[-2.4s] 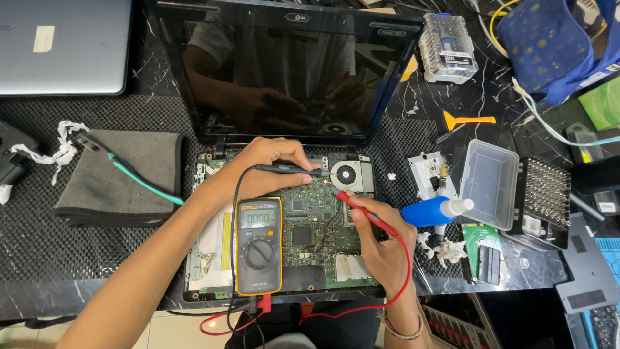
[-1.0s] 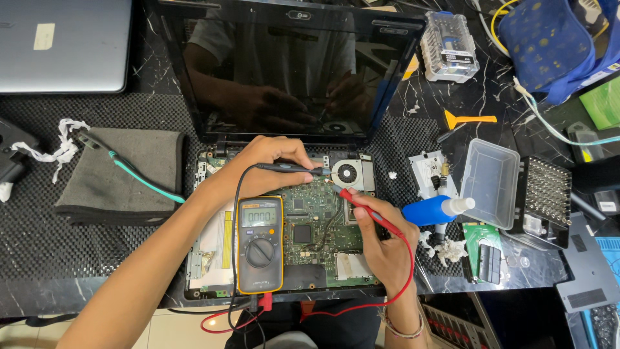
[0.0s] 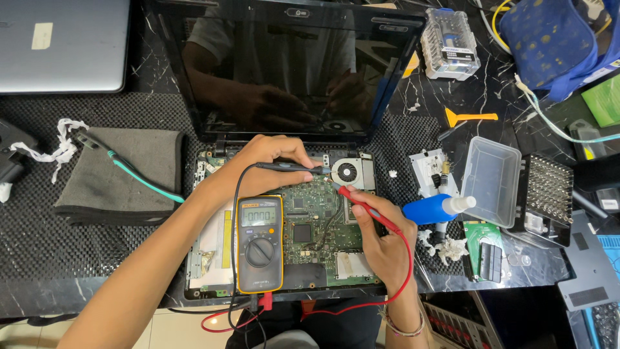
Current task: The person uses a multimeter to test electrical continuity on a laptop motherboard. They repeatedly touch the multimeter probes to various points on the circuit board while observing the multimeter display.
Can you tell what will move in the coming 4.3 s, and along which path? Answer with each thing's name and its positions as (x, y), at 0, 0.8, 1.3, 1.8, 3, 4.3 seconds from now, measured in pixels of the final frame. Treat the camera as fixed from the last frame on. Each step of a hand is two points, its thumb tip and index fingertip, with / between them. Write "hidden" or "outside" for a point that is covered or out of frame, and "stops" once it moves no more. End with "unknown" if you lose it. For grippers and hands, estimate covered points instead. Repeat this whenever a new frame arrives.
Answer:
red multimeter probe: (366, 207) (393, 212) (409, 228) (396, 230) (390, 232) (385, 234)
right hand: (357, 205)/(350, 197) (402, 209)/(388, 203) (413, 232)/(408, 221) (395, 227)/(386, 218) (390, 230)/(383, 220) (387, 228)/(377, 226)

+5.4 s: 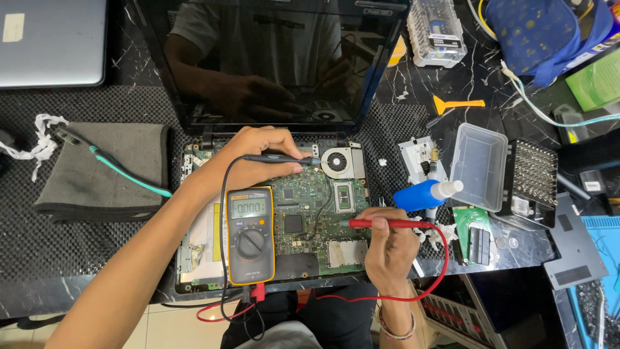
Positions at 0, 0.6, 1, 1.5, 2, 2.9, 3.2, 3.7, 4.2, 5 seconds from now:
red multimeter probe: (378, 224) (377, 224) (378, 224) (386, 230) (383, 226) (364, 233) (362, 230) (327, 206) (320, 201) (312, 195)
right hand: (381, 218)/(369, 217) (380, 218)/(369, 218) (379, 218)/(368, 219) (392, 222)/(375, 225) (387, 220)/(372, 223) (359, 232)/(354, 226) (359, 228)/(348, 220) (322, 199)/(316, 215) (313, 194)/(313, 215) (305, 189)/(310, 212)

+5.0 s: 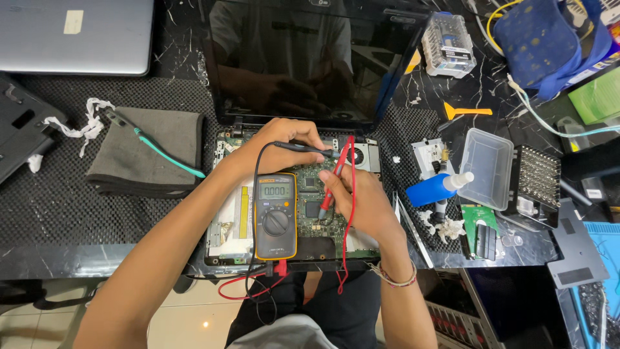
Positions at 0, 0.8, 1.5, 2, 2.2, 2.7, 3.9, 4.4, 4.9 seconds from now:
right hand: (328, 175)/(330, 197) (325, 175)/(326, 196) (326, 173)/(325, 196) (313, 178)/(319, 194) (318, 176)/(323, 191) (317, 180)/(322, 193) (315, 180)/(317, 195) (315, 179)/(317, 193) (327, 173)/(326, 192)

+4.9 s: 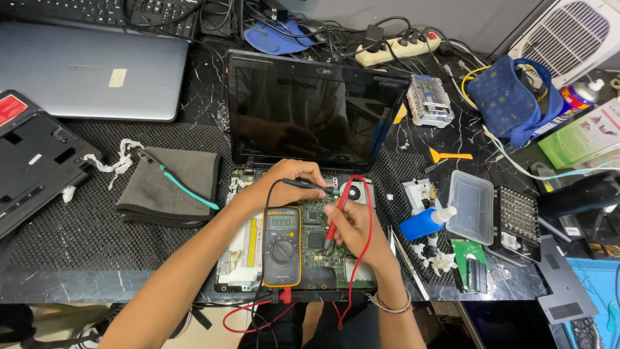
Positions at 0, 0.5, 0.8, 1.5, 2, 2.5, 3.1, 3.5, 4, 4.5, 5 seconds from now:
red multimeter probe: (337, 215) (335, 214) (343, 214) (342, 218) (346, 220) (356, 226) (354, 226) (351, 224) stops
black multimeter probe: (310, 185) (308, 184) (287, 210) (235, 263) (262, 287) (295, 312) stops
left hand: (323, 194)/(325, 190) (323, 193)/(325, 190) (311, 218)/(311, 215) (257, 259)/(248, 261) (280, 282)/(272, 283) (307, 300)/(302, 302) (307, 301)/(299, 307) stops
right hand: (329, 207)/(328, 224) (328, 209)/(326, 226) (337, 204)/(333, 223) (336, 208)/(333, 227) (339, 210)/(336, 229) (351, 215)/(345, 233) (349, 215)/(344, 234) (348, 214)/(342, 232) (345, 217)/(338, 230) stops

